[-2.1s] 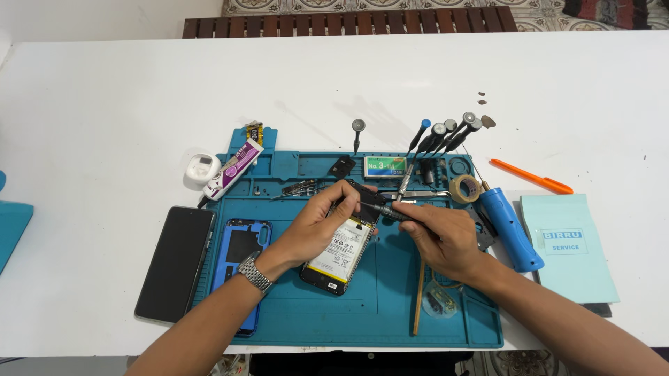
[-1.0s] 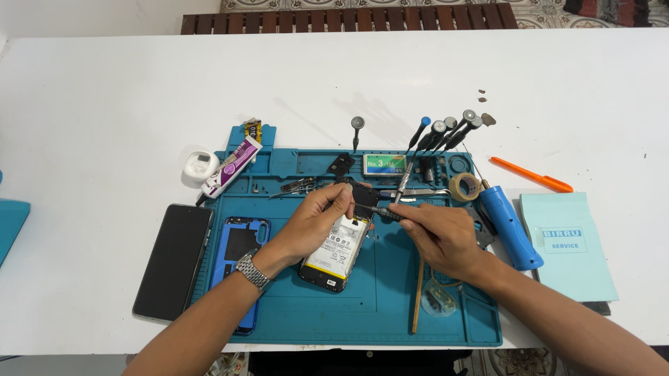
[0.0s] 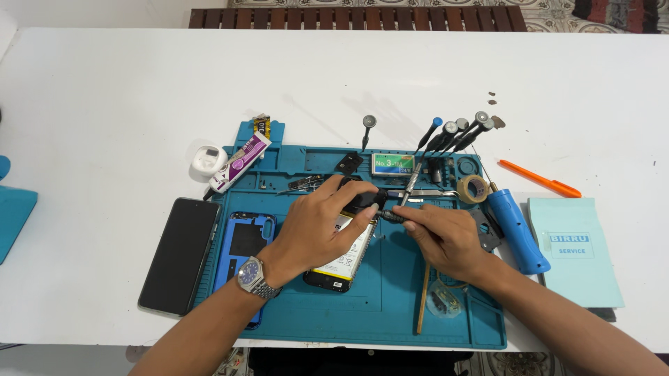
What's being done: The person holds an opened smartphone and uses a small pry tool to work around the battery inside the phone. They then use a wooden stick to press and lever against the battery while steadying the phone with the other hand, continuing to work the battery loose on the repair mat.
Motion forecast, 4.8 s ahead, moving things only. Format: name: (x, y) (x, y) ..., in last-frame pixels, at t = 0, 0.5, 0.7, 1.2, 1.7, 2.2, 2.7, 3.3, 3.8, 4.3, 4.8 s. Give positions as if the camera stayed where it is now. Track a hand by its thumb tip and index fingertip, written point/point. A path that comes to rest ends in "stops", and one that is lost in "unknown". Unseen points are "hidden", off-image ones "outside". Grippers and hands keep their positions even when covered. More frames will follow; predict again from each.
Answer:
opened smartphone with exposed battery: (343, 241) (322, 230) (316, 225) (307, 217) (286, 222) (276, 217) (270, 217) (262, 221) (280, 212) (279, 203) (279, 200)
silver-gray precision screwdriver: (393, 216) (371, 208) (364, 204) (350, 195) (325, 196) (314, 191) (306, 191) (296, 196) (315, 178) (312, 169) (322, 156)
left hand: (371, 213)/(370, 194) (323, 178)/(344, 170) (316, 175)/(342, 170) (304, 171)/(328, 163) (295, 178)/(305, 195) (286, 177)/(290, 190) (278, 173)/(285, 189) (266, 180)/(282, 189) (286, 166)/(302, 169) (277, 151)/(290, 165) (295, 181)/(302, 164)
right hand: (404, 223)/(397, 207) (384, 212)/(377, 200) (376, 205)/(370, 196) (361, 197)/(355, 189) (334, 199)/(329, 189) (323, 195)/(317, 184) (315, 194)/(309, 184) (304, 201)/(298, 190) (318, 190)/(315, 170) (315, 181)/(311, 166) (329, 166)/(327, 153)

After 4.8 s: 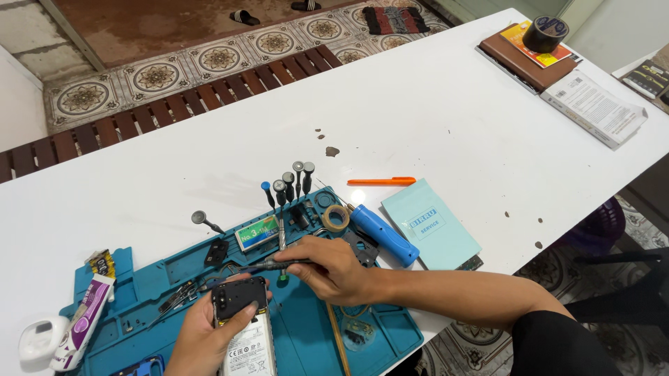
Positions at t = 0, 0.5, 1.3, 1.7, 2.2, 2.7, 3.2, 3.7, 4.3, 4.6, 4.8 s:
opened smartphone with exposed battery: (246, 334) (229, 329) (264, 352) (262, 352) (277, 358) stops
silver-gray precision screwdriver: (276, 264) (274, 267) (305, 284) (303, 282) (316, 286) stops
left hand: (254, 302)/(250, 275) (216, 287)/(216, 262) (230, 279)/(286, 278) (231, 279)/(287, 274) (242, 294)/(290, 290) (253, 294)/(288, 297) stops
right hand: (289, 270)/(279, 258) (291, 270)/(280, 255) (318, 291)/(305, 272) (316, 289)/(304, 272) (325, 303)/(313, 277) (323, 304)/(314, 279) (322, 309)/(308, 277) (316, 298)/(314, 283) (319, 307)/(308, 279) (319, 305)/(309, 279) (317, 302)/(310, 285)

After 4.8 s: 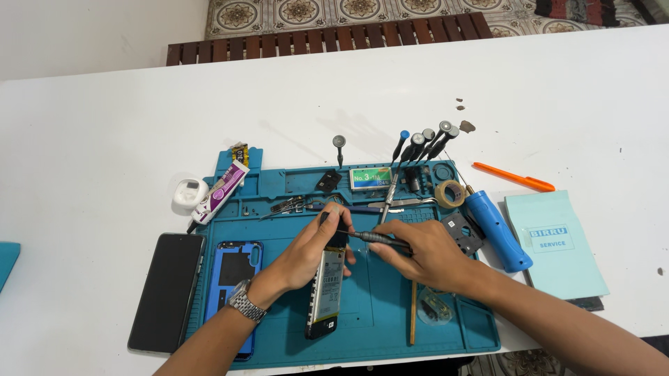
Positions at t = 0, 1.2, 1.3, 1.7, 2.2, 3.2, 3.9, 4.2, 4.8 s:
opened smartphone with exposed battery: (328, 278) (326, 281) (327, 281) (315, 275) (345, 276) (263, 224) (323, 241) (319, 244) (312, 268)
silver-gray precision screwdriver: (376, 238) (378, 238) (379, 239) (383, 233) (405, 229) (377, 220) (384, 200) (380, 204) (377, 206)
left hand: (332, 214)/(349, 232) (338, 235)/(353, 233) (339, 236)/(354, 233) (333, 222)/(341, 222) (369, 284)/(368, 249) (228, 183)/(261, 148) (340, 236)/(340, 212) (338, 229)/(328, 198) (330, 243)/(295, 227)
right hand: (374, 250)/(374, 234) (373, 250)/(372, 233) (373, 249)/(374, 234) (377, 238)/(379, 230) (384, 237)/(383, 224) (375, 231)/(375, 209) (386, 205)/(386, 196) (384, 208)/(385, 203) (380, 208)/(382, 204)

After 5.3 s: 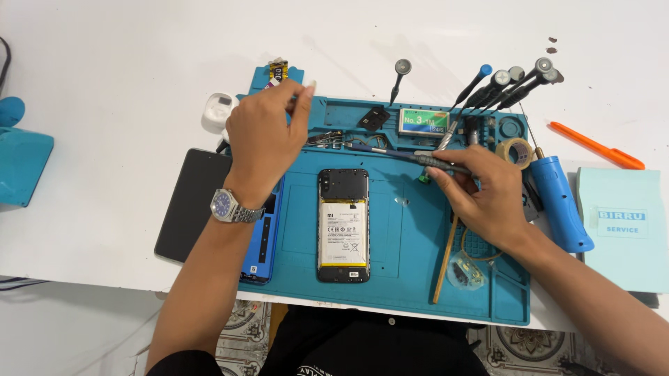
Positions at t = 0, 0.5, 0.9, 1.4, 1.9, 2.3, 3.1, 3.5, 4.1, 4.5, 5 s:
silver-gray precision screwdriver: (433, 162) (414, 166) (404, 181) (420, 171) (453, 182) (431, 193) (426, 193) stops
left hand: (314, 87)/(307, 99) (340, 112)/(335, 112) (255, 62)/(295, 74) (280, 68)/(303, 83) (336, 107)/(343, 121) (212, 57)/(226, 36) (287, 84)/(265, 130) (291, 93)/(267, 134) (306, 107)/(277, 142) (303, 105)/(284, 138) (280, 129)/(270, 136)
right hand: (433, 172)/(437, 155) (425, 179)/(421, 159) (418, 194)/(418, 178) (427, 178)/(430, 166) (468, 169)/(472, 170) (431, 182)/(440, 182) (425, 184)/(436, 181) (424, 184)/(435, 183) (425, 181)/(434, 180) stops

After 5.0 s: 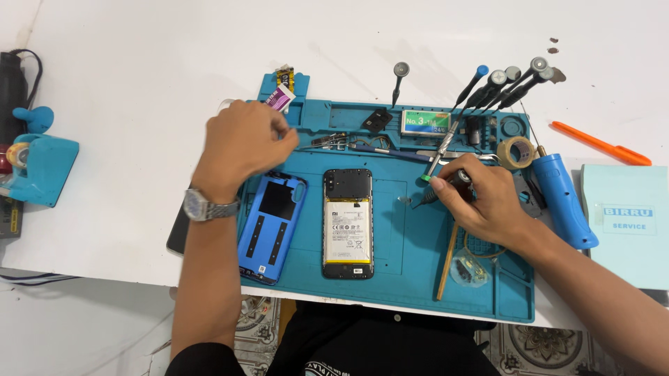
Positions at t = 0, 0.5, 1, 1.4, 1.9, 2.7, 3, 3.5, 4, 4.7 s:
silver-gray precision screwdriver: (434, 192) (434, 194) (429, 196) (400, 190) (412, 194) stops
dark screwdriver with gray cap: (516, 93) (516, 93) (516, 93) (516, 93) (516, 93) (538, 87) (586, 91) (426, 197) (433, 205) (449, 200)
left hand: (290, 135)/(281, 142) (285, 158)/(285, 156) (292, 161)/(285, 161) (345, 157)/(342, 152) (366, 169)/(364, 165) (376, 174)/(374, 172) (376, 163)/(375, 168) (387, 187)/(386, 191) (395, 199)/(395, 204) (393, 185)/(397, 189)
right hand: (435, 182)/(444, 180) (434, 183)/(443, 182) (424, 188)/(432, 186) (407, 207)/(407, 194) (510, 114)/(578, 75) (512, 97)/(522, 89) (557, 79)/(565, 67) (406, 213)/(400, 189) (404, 207)/(409, 184) (417, 196)/(420, 180)

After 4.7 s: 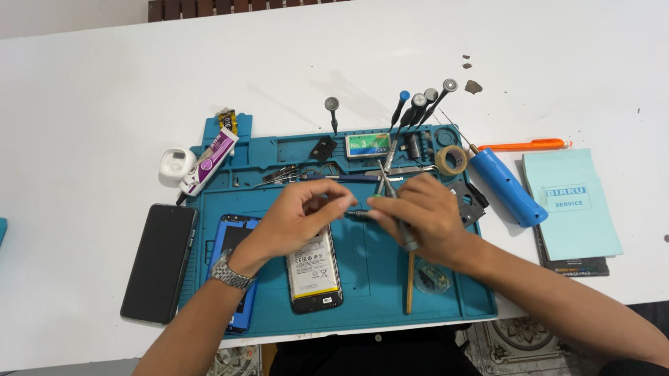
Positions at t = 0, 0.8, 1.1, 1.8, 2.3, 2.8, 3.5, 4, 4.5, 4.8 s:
dark screwdriver with gray cap: (399, 214) (421, 211) (424, 212) (421, 209) (410, 200) (385, 239) (402, 192) (397, 200) stops
left hand: (349, 208)/(355, 210) (345, 276)/(346, 257) (350, 272)/(345, 260) (355, 261)/(351, 256) (348, 221)/(344, 215) (344, 215)/(337, 208) (344, 231)/(344, 210) (348, 224)/(344, 216) stops
right hand: (372, 215)/(372, 200) (395, 193)/(381, 185) (397, 195)/(382, 188) (396, 192)/(381, 187) (390, 192)/(388, 178) (367, 258)/(363, 250) (398, 190)/(386, 195) (391, 198)/(379, 197) stops

